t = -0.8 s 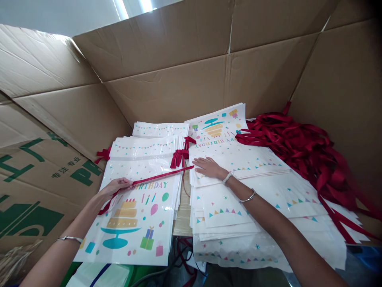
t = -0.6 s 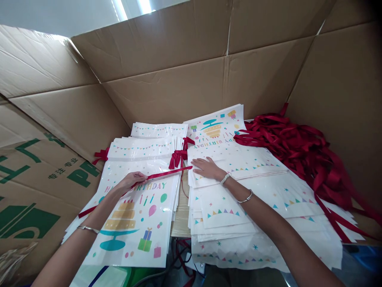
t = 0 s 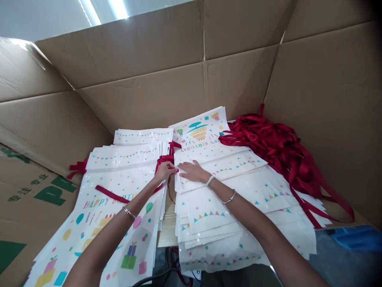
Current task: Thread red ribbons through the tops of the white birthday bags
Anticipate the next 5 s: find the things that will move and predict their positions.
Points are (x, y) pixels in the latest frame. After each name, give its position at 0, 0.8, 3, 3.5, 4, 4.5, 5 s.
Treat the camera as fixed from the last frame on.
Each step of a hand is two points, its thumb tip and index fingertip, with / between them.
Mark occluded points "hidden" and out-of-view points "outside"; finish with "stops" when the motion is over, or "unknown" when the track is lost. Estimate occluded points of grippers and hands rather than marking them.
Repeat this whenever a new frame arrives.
red ribbon: (133, 200) (139, 203) (149, 175) (115, 203) (90, 219) stops
white birthday bag with blank back: (210, 151) (209, 152) (208, 194) (211, 204) (211, 204) (213, 204) (213, 200)
left hand: (181, 169)/(174, 169) (181, 177)/(180, 168) (157, 148)/(159, 152) (168, 162)/(164, 160) (169, 167)/(165, 165) (157, 164)/(151, 159) outside
right hand: (179, 174)/(177, 167) (181, 175)/(182, 169) (225, 140)/(223, 139) (210, 162)/(212, 157) (219, 151)/(218, 149) (228, 148)/(230, 145) (227, 148)/(230, 145)

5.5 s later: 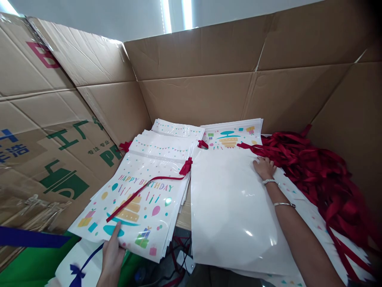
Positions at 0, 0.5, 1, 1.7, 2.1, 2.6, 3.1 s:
stack of ribboned birthday bags: (140, 196) (145, 188) (147, 182) (148, 178) stops
left hand: (124, 218)/(120, 217) (125, 215)/(117, 219) (133, 208)/(106, 213) (174, 179)/(173, 177) (187, 164)/(185, 165) (205, 159)/(202, 155) (197, 160)/(191, 160)
right hand: (255, 161)/(257, 158) (255, 161)/(258, 158) (257, 161)/(257, 157) (256, 162)/(256, 158) (256, 162)/(256, 158) (263, 161)/(261, 160) (271, 152)/(272, 152)

